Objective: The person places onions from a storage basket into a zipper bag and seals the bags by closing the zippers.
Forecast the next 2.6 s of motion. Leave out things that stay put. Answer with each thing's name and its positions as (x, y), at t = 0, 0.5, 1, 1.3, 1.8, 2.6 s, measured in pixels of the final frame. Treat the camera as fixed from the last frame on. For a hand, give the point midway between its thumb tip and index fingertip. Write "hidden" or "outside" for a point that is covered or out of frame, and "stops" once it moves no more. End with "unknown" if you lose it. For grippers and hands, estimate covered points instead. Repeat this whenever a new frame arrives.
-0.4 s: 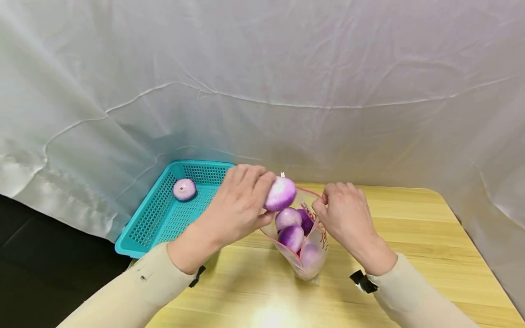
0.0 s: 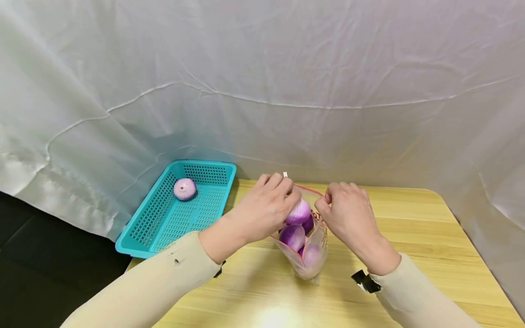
peeled purple onion: (299, 212) (308, 217) (314, 221) stops
left hand: (292, 205) (304, 205) (291, 198) (276, 197) stops
right hand: (329, 204) (334, 204) (341, 204) (340, 206) (336, 207) (334, 211)

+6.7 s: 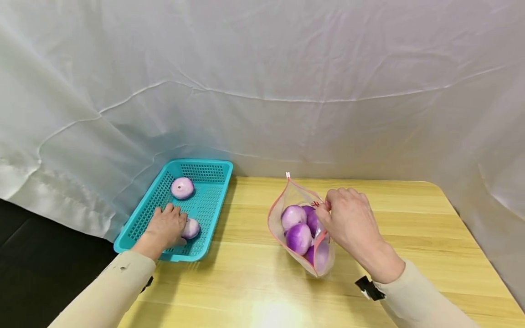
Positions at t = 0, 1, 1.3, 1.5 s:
peeled purple onion: (189, 229) (195, 213) (196, 203) (197, 197)
left hand: (188, 230) (193, 214) (196, 204) (196, 199)

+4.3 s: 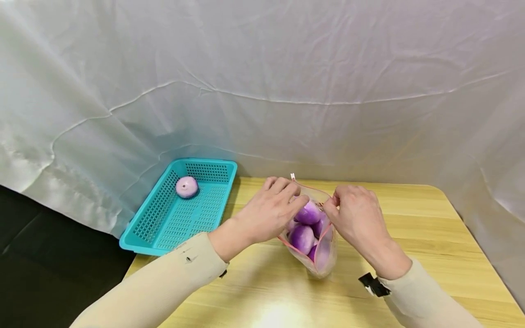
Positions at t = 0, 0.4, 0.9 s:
left hand: (299, 208) (285, 195) (280, 194)

